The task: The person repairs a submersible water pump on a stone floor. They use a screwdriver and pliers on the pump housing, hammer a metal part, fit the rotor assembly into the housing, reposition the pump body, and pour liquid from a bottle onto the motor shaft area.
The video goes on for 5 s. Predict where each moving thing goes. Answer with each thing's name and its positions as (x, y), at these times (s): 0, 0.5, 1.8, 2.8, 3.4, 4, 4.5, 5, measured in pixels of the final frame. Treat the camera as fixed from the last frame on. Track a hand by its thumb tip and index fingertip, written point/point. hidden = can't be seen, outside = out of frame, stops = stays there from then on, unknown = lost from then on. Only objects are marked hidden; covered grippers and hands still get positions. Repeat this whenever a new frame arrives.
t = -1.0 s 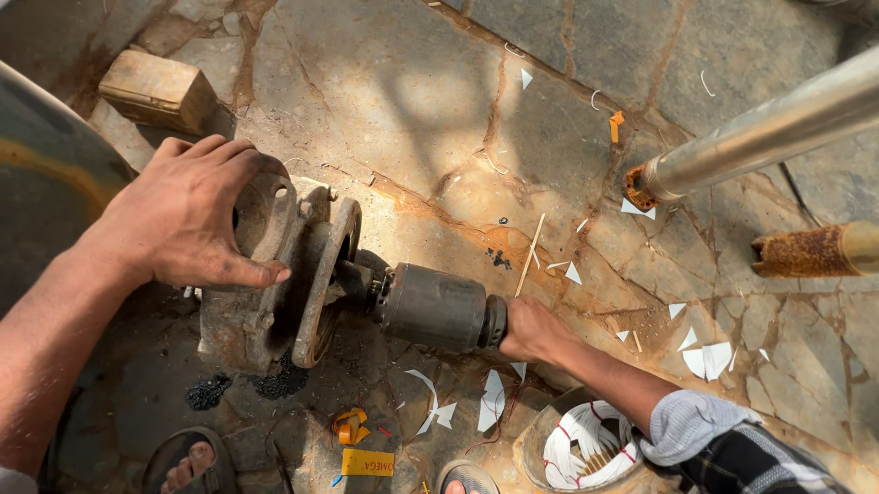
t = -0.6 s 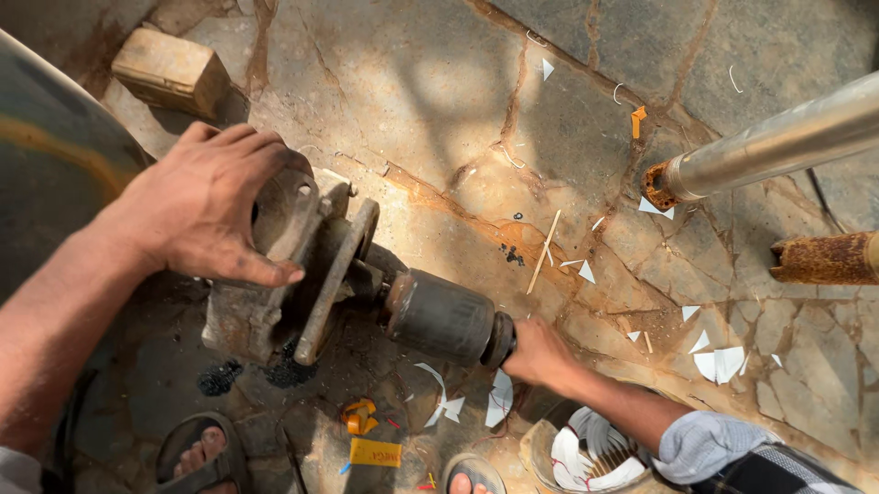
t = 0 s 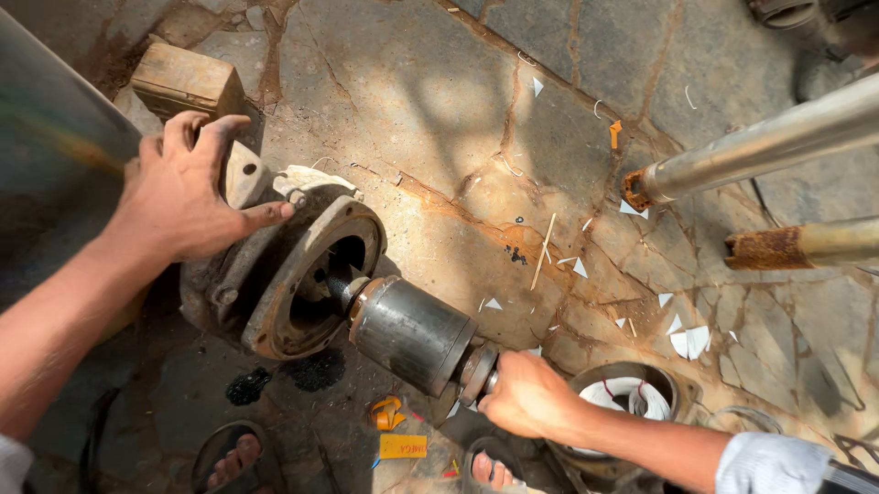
cast-iron pump housing with rotor and shaft: (330, 285) (351, 325) (339, 331) (339, 331) (339, 334) (336, 324) (336, 336) (338, 337)
left hand: (280, 217)/(245, 117) (355, 279)/(357, 179) (342, 284)/(365, 182) (341, 285)/(365, 186) (335, 287)/(364, 187) (330, 266)/(364, 169) (339, 277)/(368, 181) (342, 290)/(371, 194)
right hand: (495, 399)/(514, 397) (424, 469)/(438, 448) (369, 489)/(384, 481) outside outside outside/(401, 467) outside outside

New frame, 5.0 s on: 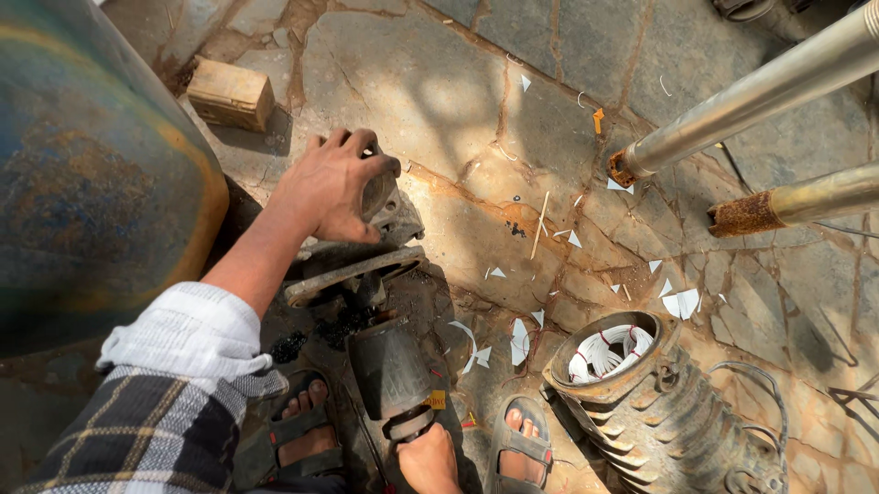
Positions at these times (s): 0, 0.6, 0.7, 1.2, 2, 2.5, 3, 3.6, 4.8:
cast-iron pump housing with rotor and shaft: (364, 285) (369, 286) (373, 287) (383, 285) (367, 291) (365, 285) (361, 283) (362, 284) (392, 262)
left hand: (367, 240)/(386, 162) (374, 239)/(392, 154) (375, 243)/(395, 155) (401, 240)/(435, 155) (363, 236)/(389, 155) (362, 238)/(386, 153) (360, 230)/(387, 150) (365, 233)/(384, 156) (124, 483)/outside
right hand: (398, 434)/(411, 431) (372, 431)/(410, 442) (375, 429)/(410, 439) (390, 428)/(422, 420) (407, 449)/(429, 417) (386, 428)/(376, 439) (405, 454)/(425, 424) (391, 443)/(407, 454) (418, 402)/(428, 388)

